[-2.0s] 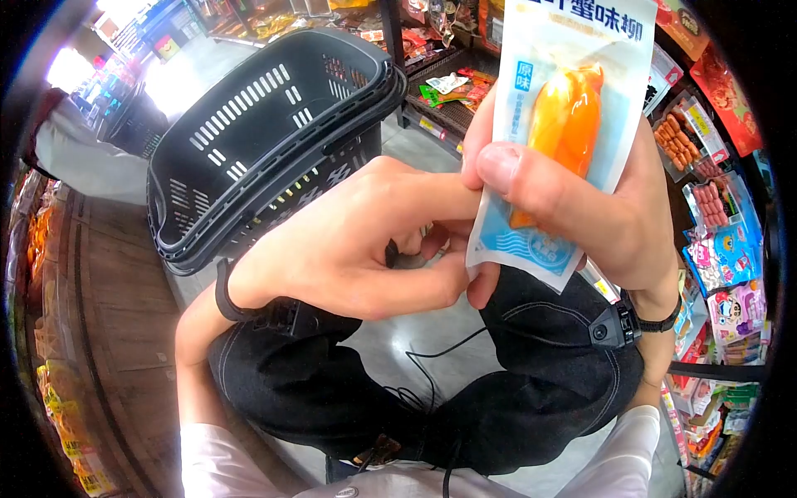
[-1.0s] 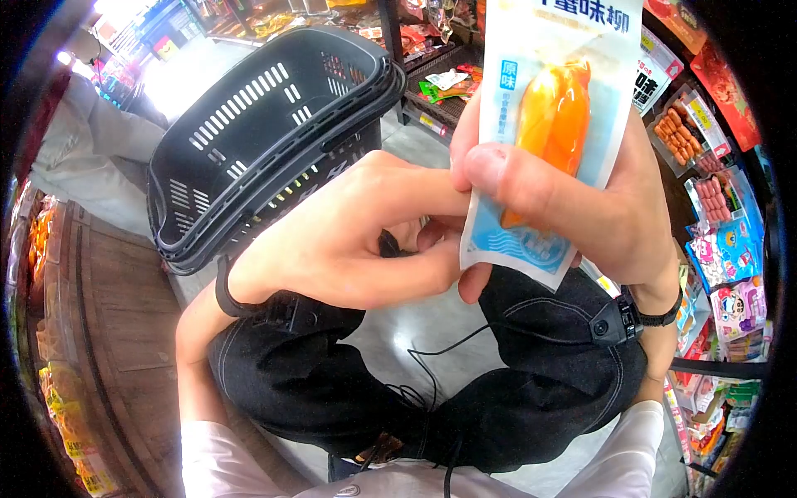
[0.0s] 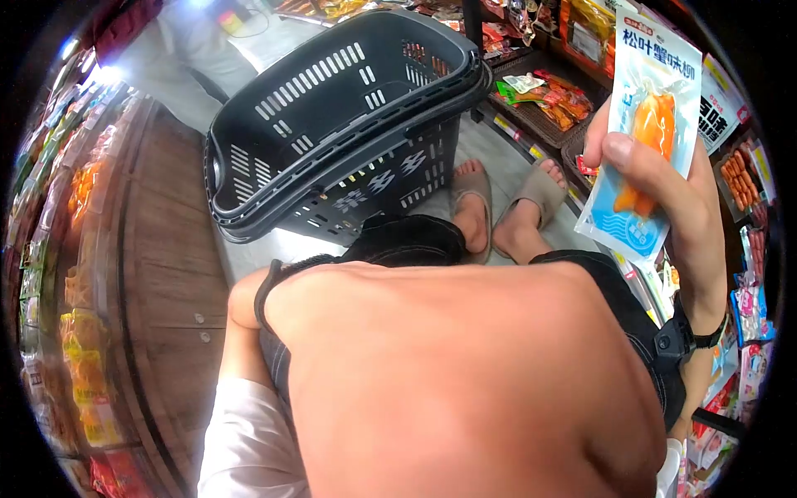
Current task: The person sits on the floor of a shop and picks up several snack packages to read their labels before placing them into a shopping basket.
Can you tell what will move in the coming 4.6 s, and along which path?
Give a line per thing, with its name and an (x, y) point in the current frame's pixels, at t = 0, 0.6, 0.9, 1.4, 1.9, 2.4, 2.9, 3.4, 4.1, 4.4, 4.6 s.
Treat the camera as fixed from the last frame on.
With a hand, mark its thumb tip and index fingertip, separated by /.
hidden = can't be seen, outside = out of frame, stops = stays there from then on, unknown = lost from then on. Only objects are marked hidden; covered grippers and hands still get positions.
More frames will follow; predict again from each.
white and blue crab stick packet: (650, 134) (642, 142) (639, 141) (660, 161) (672, 189) (674, 186) (670, 168) (672, 177) (669, 174) (660, 187) (653, 192)
left hand: outside/(561, 491) outside/(557, 481) (580, 487)/(585, 445) (702, 241)/(650, 233) (589, 143)/(585, 150) (571, 70)/(597, 149) (606, 152)/(606, 122) (607, 173)/(611, 141) (575, 111)/(588, 120) (572, 125)/(593, 136) (576, 134)/(596, 145)
right hand: (619, 132)/(603, 150) (609, 145)/(594, 153) (606, 149)/(595, 159) (614, 222)/(588, 175) (627, 275)/(590, 213) (637, 267)/(567, 139) (631, 205)/(582, 154) (647, 232)/(559, 147) (630, 221)/(580, 162) (620, 246)/(557, 140) (604, 253)/(542, 132)

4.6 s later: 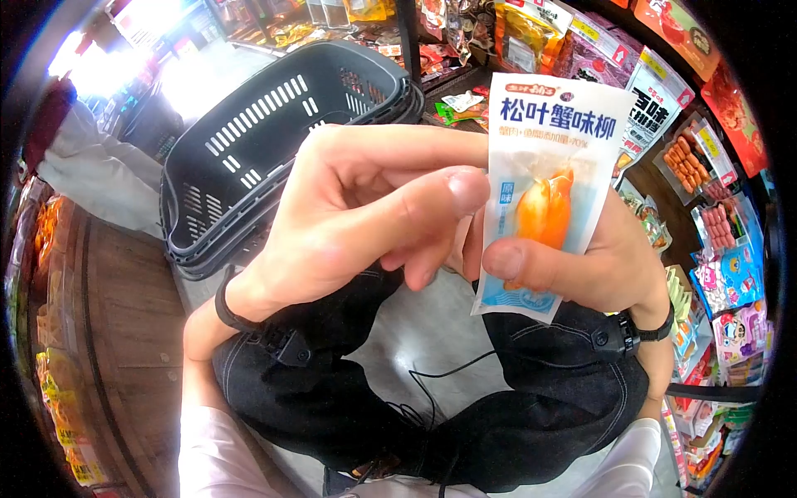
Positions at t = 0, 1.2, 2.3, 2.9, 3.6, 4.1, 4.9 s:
white and blue crab stick packet: (547, 197) (532, 204) (526, 206) (514, 207) (421, 180) (302, 99) hidden
left hand: (460, 159)/(496, 162) (478, 172)/(502, 166) (458, 148)/(488, 154) (452, 132)/(466, 156) (367, 152)/(381, 176) (259, 111)/(274, 133) (409, 158)/(409, 171)
right hand: (490, 261)/(441, 159) (493, 284)/(452, 214) (492, 274)/(463, 232) (484, 294)/(456, 229) (458, 238)/(468, 239) (481, 191)/(482, 182) outside

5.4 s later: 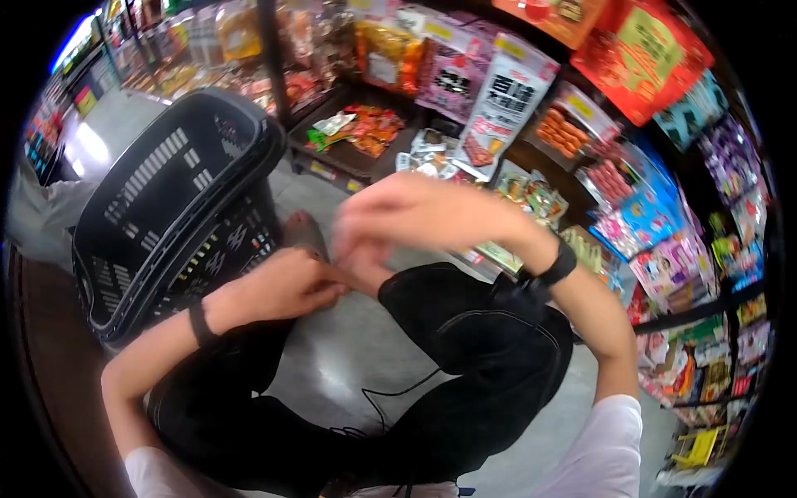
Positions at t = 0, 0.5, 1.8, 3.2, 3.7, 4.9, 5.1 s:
red and white dried tofu pouch: hidden (418, 178) (300, 213) (274, 235) (280, 234) (264, 241) (228, 310)
left hand: (337, 292)/(336, 290) (343, 308)/(342, 308) (315, 260)/(307, 234) (238, 218)/(276, 209) (249, 253)/(270, 188) (336, 338)/(323, 328) (386, 387)/(381, 379)
right hand: (348, 234)/(349, 254) (433, 179)/(431, 176) (293, 191)/(292, 180) (286, 281)/(306, 267) (287, 277)/(300, 268) (259, 274)/(283, 279) (247, 349)/(245, 328)

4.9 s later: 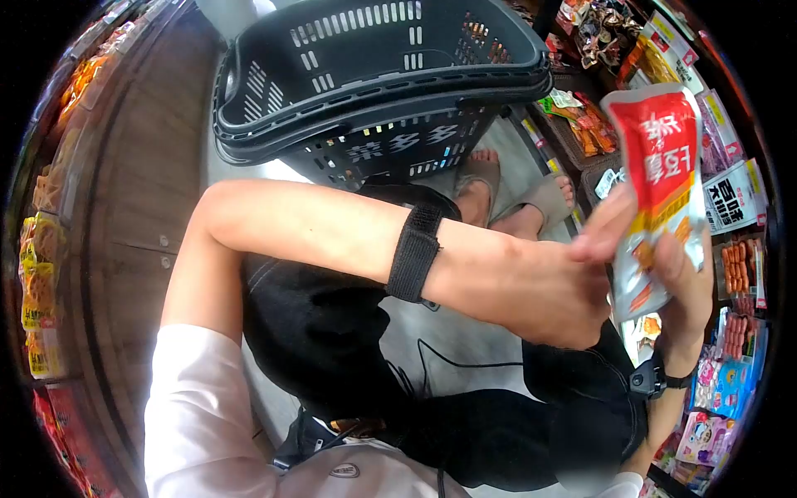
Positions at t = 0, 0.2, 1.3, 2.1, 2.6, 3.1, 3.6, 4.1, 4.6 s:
red and white dried tofu pouch: (658, 202) (531, 220) (631, 194) (652, 194) (678, 195) (678, 194) (685, 191) stops
left hand: (540, 313)/(538, 295) (540, 387)/(534, 375) (599, 348)/(579, 350) (609, 313)/(612, 320) (609, 309)/(619, 305) (618, 293)/(633, 289) (623, 272)/(640, 267) (620, 271)/(637, 262) (621, 272)/(637, 261)
right hand: (669, 240)/(604, 238) (543, 289)/(516, 251) (621, 235)/(586, 208) (646, 241)/(606, 194) (662, 234)/(629, 192) (668, 226)/(633, 190) (670, 210)/(635, 175) (668, 207)/(637, 186) (667, 215)/(639, 185)

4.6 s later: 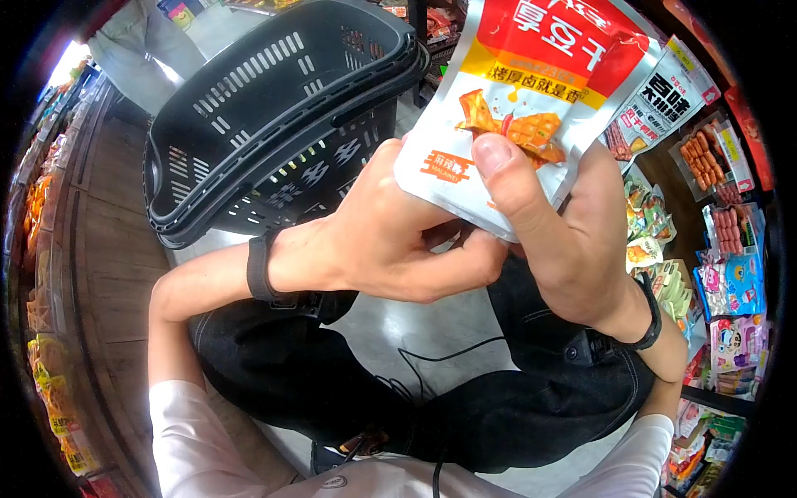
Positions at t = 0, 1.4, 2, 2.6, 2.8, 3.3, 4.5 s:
red and white dried tofu pouch: (526, 105) (622, 138) (624, 142) (621, 140) (620, 140) (620, 137) (555, 112)
left hand: (494, 233)/(507, 214) (500, 248)/(517, 236) (499, 242)/(518, 223) (497, 241)/(510, 223) (497, 241)/(510, 223) (495, 231)/(505, 224) (491, 229)/(511, 188)
right hand: (485, 149)/(471, 128) (584, 181)/(538, 80) (581, 187)/(546, 82) (582, 190)/(540, 95) (585, 186)/(539, 88) (582, 183)/(543, 88) (532, 185)/(469, 111)

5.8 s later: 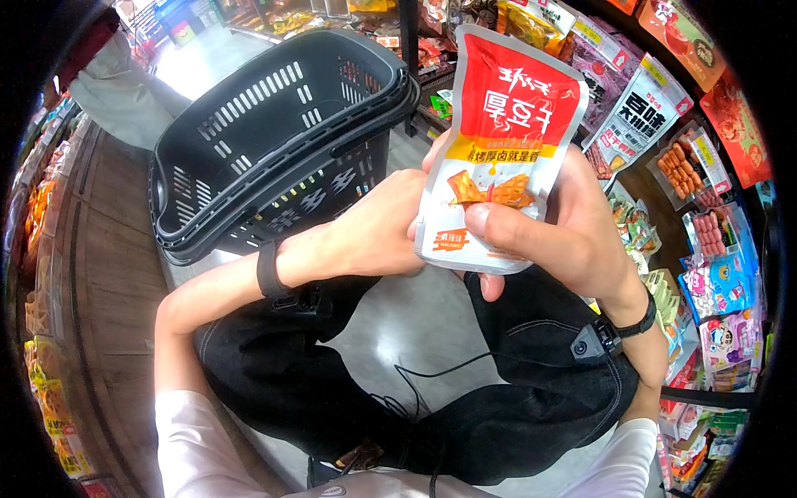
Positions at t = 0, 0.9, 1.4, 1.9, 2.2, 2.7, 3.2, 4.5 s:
red and white dried tofu pouch: (501, 156) (500, 157) (501, 159) (510, 177) (509, 182) (500, 186) (499, 186) (496, 181)
left hand: (458, 247)/(475, 215) (461, 249)/(475, 220) (465, 250)/(476, 222) (457, 243)/(463, 225) (456, 251)/(466, 227) (466, 260)/(477, 190) (463, 258)/(474, 195) (459, 266)/(480, 209)
right hand: (479, 213)/(444, 158) (480, 211)/(442, 160) (484, 218)/(443, 162) (476, 219)/(447, 189) (475, 229)/(448, 190) (462, 240)/(442, 187) (463, 236)/(445, 192) (461, 232)/(438, 190)

